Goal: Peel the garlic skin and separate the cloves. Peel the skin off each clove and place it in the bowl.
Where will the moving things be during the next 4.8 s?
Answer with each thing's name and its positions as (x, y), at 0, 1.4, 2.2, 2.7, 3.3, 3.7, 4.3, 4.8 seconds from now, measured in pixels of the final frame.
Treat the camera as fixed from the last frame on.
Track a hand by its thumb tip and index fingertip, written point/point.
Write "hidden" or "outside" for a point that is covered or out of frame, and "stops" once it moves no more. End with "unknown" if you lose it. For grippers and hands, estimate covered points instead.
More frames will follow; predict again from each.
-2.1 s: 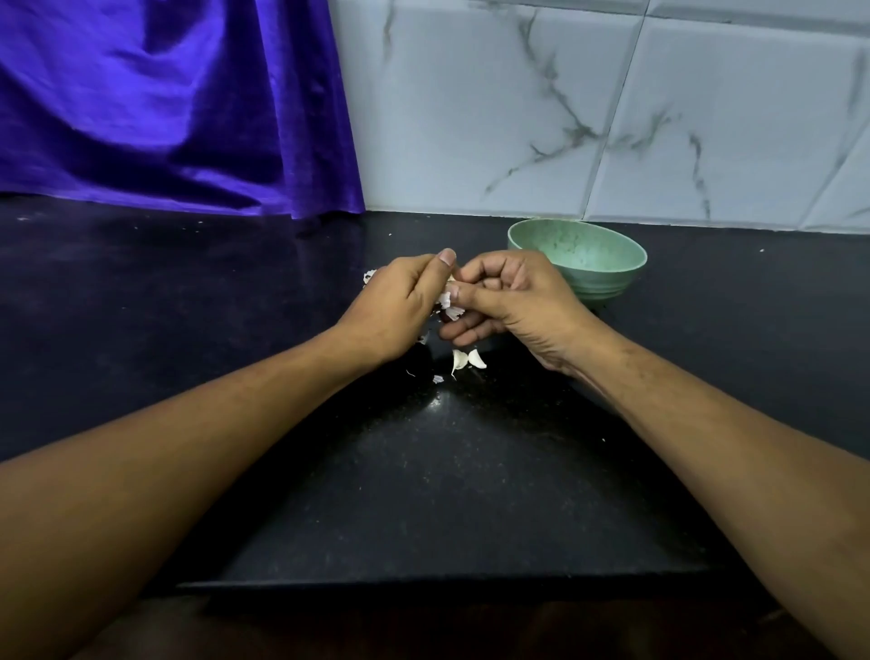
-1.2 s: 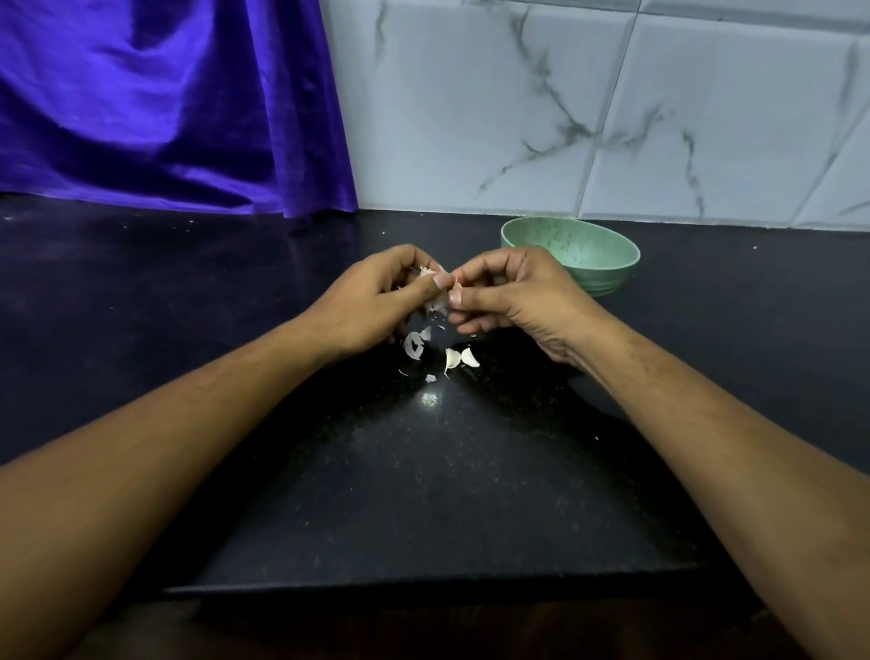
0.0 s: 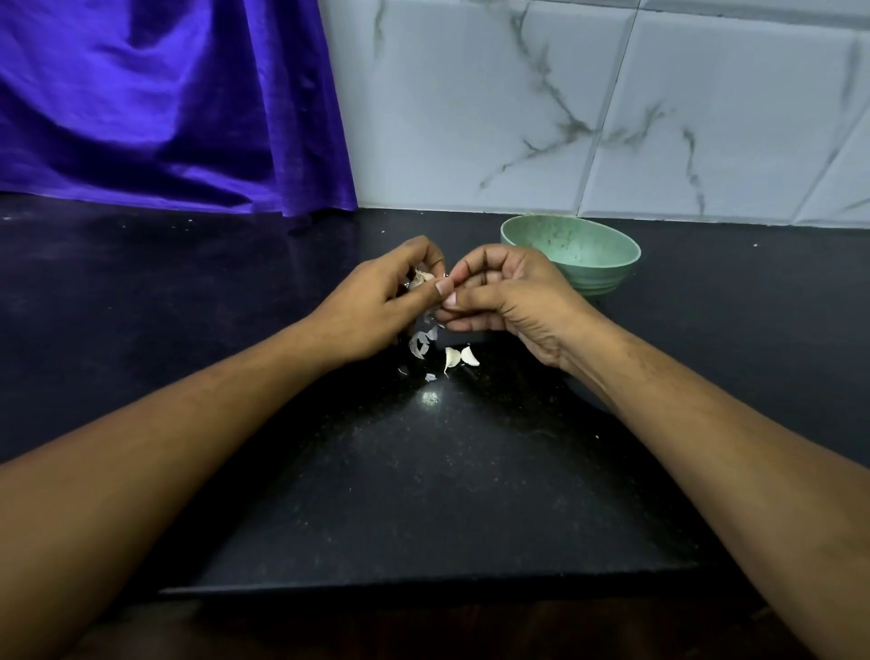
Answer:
garlic bulb: (426, 284) (434, 283) (411, 275) (403, 267) (383, 249) (378, 246) (429, 277) (432, 271)
left hand: (448, 281)/(438, 279) (442, 286)/(428, 273) (424, 266)/(415, 260) (416, 256)/(405, 251) (392, 234)/(385, 236) (386, 229)/(378, 237) (438, 268)/(424, 271) (434, 266)/(429, 266)
right hand: (446, 305)/(451, 285) (440, 314)/(449, 288) (398, 379)/(401, 355) (435, 297)/(430, 301) (414, 283)/(420, 309) (384, 315)/(397, 349) (427, 297)/(435, 273) (441, 290)/(438, 270)

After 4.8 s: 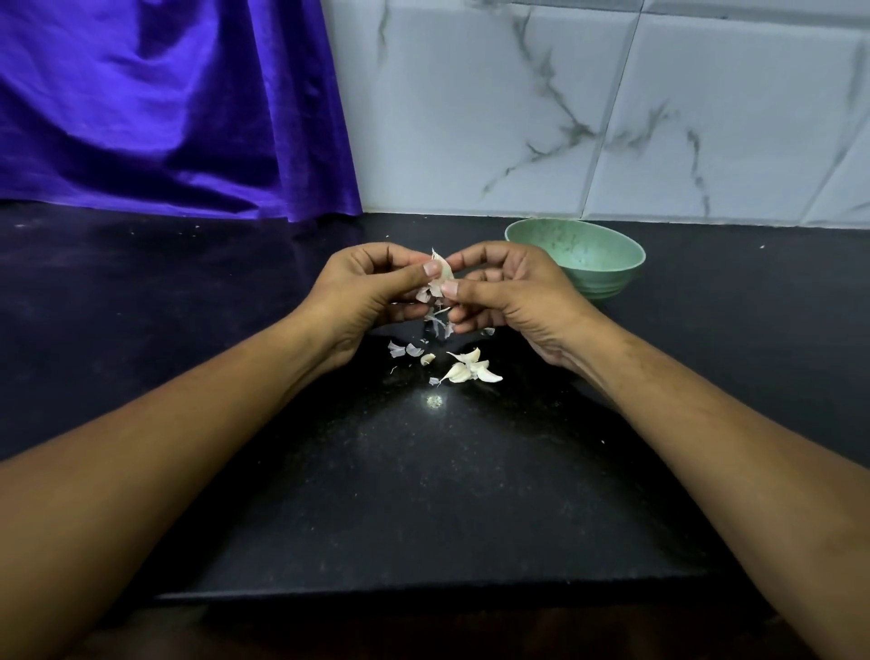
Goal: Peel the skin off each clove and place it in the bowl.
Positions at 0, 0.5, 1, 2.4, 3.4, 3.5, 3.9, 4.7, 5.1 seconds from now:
left hand: (438, 271)/(434, 271) (434, 272)/(433, 268) (441, 272)/(442, 269) (444, 274)/(446, 271) (443, 270)/(451, 268) (444, 273)/(452, 269) (447, 279)/(444, 276) (437, 263)/(445, 260) (440, 262)/(450, 258)
right hand: (445, 294)/(443, 274) (457, 288)/(447, 271) (447, 293)/(460, 275) (444, 292)/(453, 287) (455, 307)/(466, 289) (451, 291)/(462, 284) (453, 293)/(458, 286) (457, 280)/(459, 276) (482, 307)/(471, 306)

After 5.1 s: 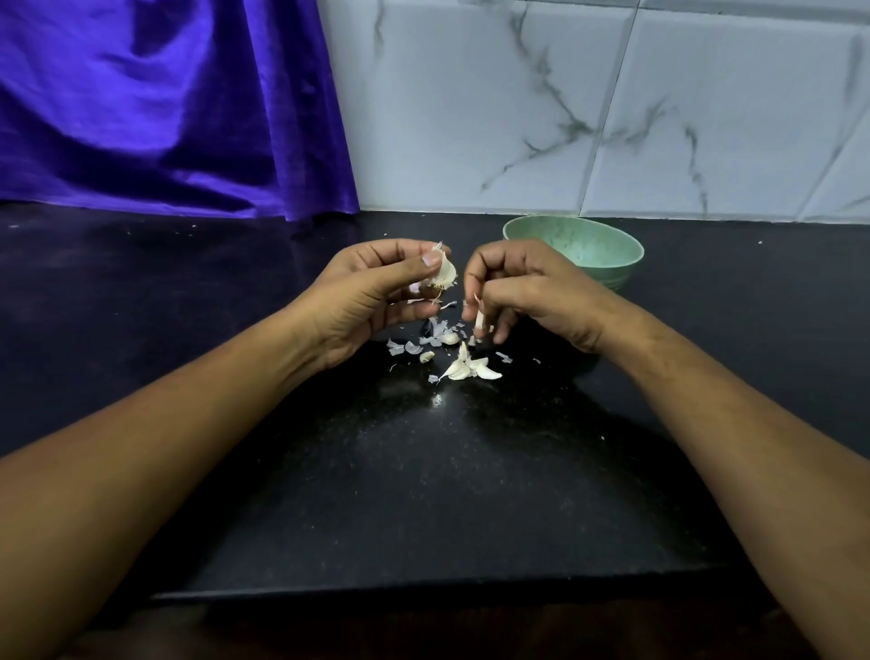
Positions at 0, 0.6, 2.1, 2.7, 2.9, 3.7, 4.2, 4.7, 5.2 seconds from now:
left hand: (438, 260)/(449, 255) (447, 271)/(449, 259) (445, 272)/(439, 265) (442, 268)/(440, 270) (443, 264)/(440, 266) (443, 264)/(443, 272) (450, 270)/(450, 273) (448, 272)/(453, 274) (447, 261)/(450, 262)
right hand: (481, 304)/(470, 303) (449, 285)/(458, 269) (453, 285)/(452, 270) (453, 284)/(457, 275) (452, 284)/(457, 274) (452, 285)/(463, 274) (451, 292)/(455, 275) (451, 288)/(460, 274) (449, 278)/(461, 265)

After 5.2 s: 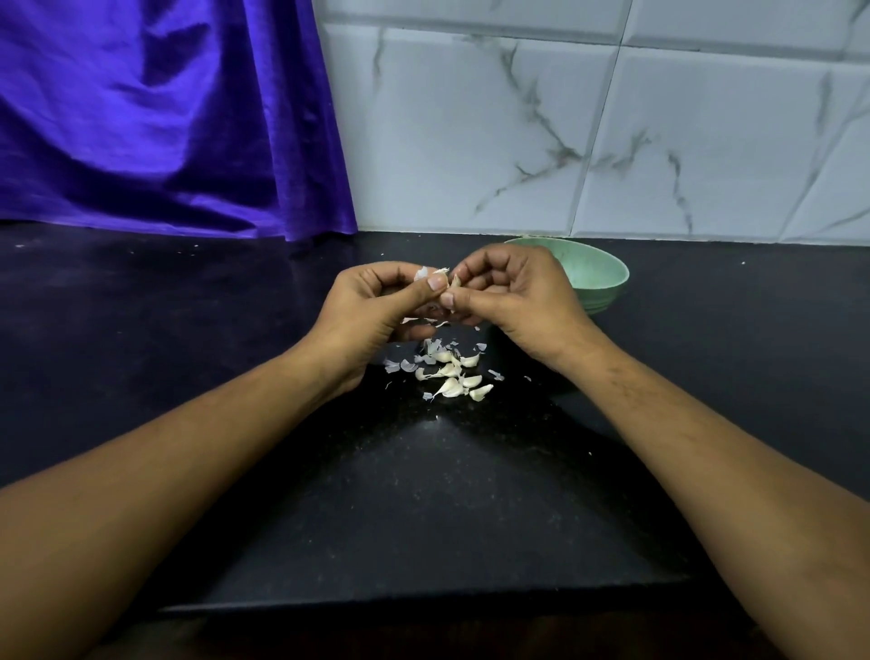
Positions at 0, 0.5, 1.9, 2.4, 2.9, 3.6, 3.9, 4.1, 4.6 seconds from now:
garlic bulb: (438, 287) (431, 290) (442, 305) (441, 297) (434, 297) (430, 291) (440, 296) (444, 301) (432, 297)
left hand: (441, 283)/(444, 284) (438, 284)/(436, 285) (449, 292)/(442, 294) (450, 283)/(443, 294) (446, 284)/(429, 299) (435, 265)/(422, 286) (438, 282)/(436, 290) (436, 292)/(438, 294) (434, 288)/(434, 287)
right hand: (443, 298)/(455, 287) (456, 328)/(461, 336) (464, 315)/(460, 304) (444, 312)/(448, 289) (439, 309)/(436, 289) (436, 290)/(430, 281) (447, 289)/(444, 284) (459, 297)/(452, 286) (431, 304)/(441, 300)

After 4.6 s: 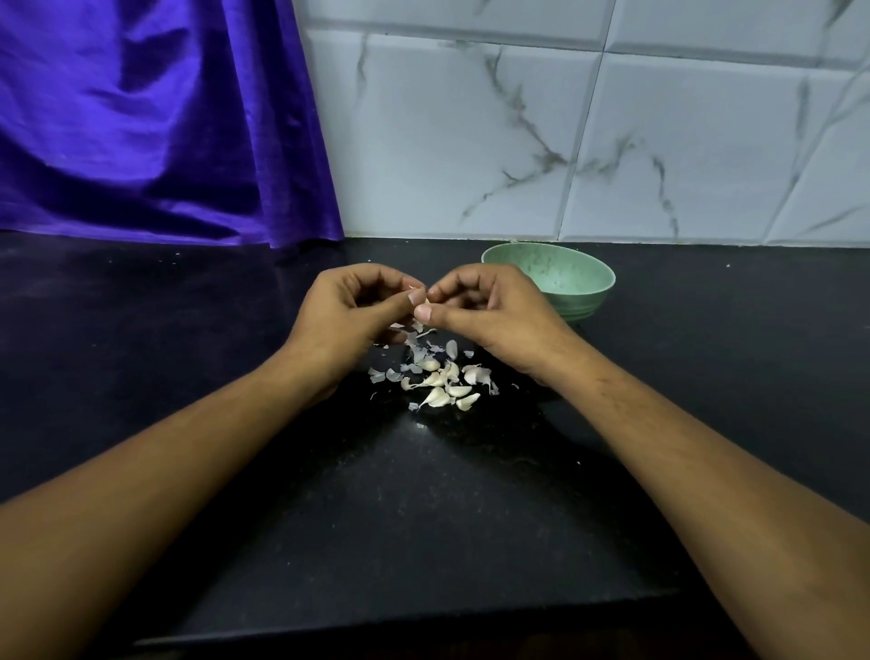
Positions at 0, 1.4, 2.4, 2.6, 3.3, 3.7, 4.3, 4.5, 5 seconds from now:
garlic bulb: (417, 305) (416, 287) (412, 305) (417, 302) (420, 308) (423, 308) (428, 307) (428, 297) (432, 294)
left hand: (419, 295)/(419, 294) (407, 268)/(411, 286) (422, 296)/(412, 299) (423, 295)/(419, 296) (430, 322)/(424, 312) (432, 316)/(428, 311) (431, 304)/(426, 320) (427, 292)/(428, 311) (428, 292)/(430, 308)
right hand: (416, 312)/(426, 307) (427, 304)/(422, 304) (420, 320)/(423, 302) (427, 316)/(432, 300) (431, 319)/(438, 307) (439, 310)/(436, 304) (432, 321)/(425, 301) (428, 312)/(426, 292) (436, 303)/(429, 291)

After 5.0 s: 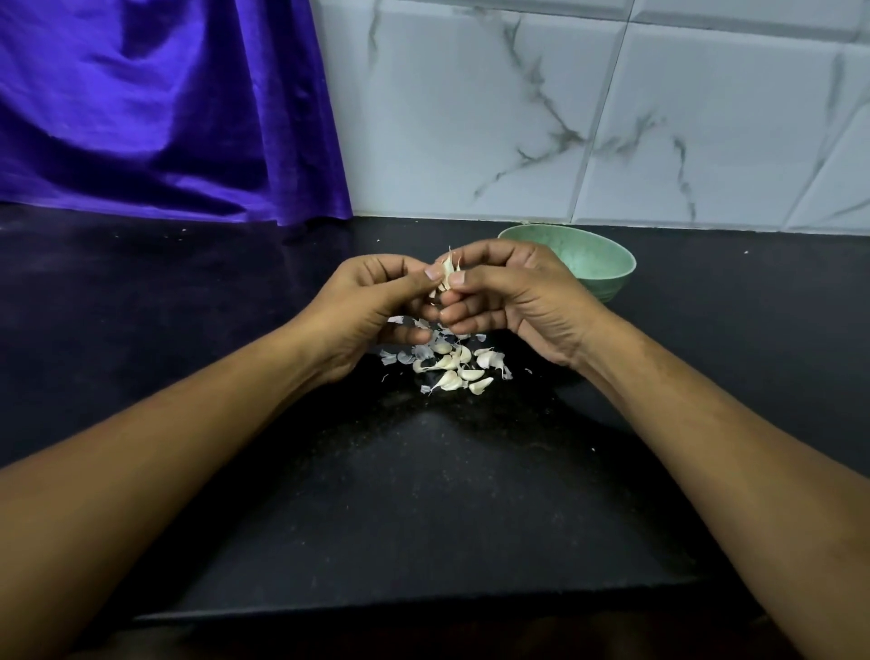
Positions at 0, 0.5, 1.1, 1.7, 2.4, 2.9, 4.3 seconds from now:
garlic bulb: (446, 275) (451, 297) (445, 304) (430, 303) (447, 281) (443, 291) (443, 293)
left hand: (443, 273)/(444, 289) (452, 304)/(441, 311) (446, 301)/(432, 312) (432, 277)/(417, 301) (442, 280)/(436, 290) (444, 293)/(440, 288) (448, 304)/(434, 301)
right hand: (451, 284)/(443, 272) (460, 303)/(452, 302) (464, 297)/(459, 287) (439, 313)/(444, 302) (454, 277)/(454, 290) (449, 290)/(443, 297) (453, 291)/(453, 290)

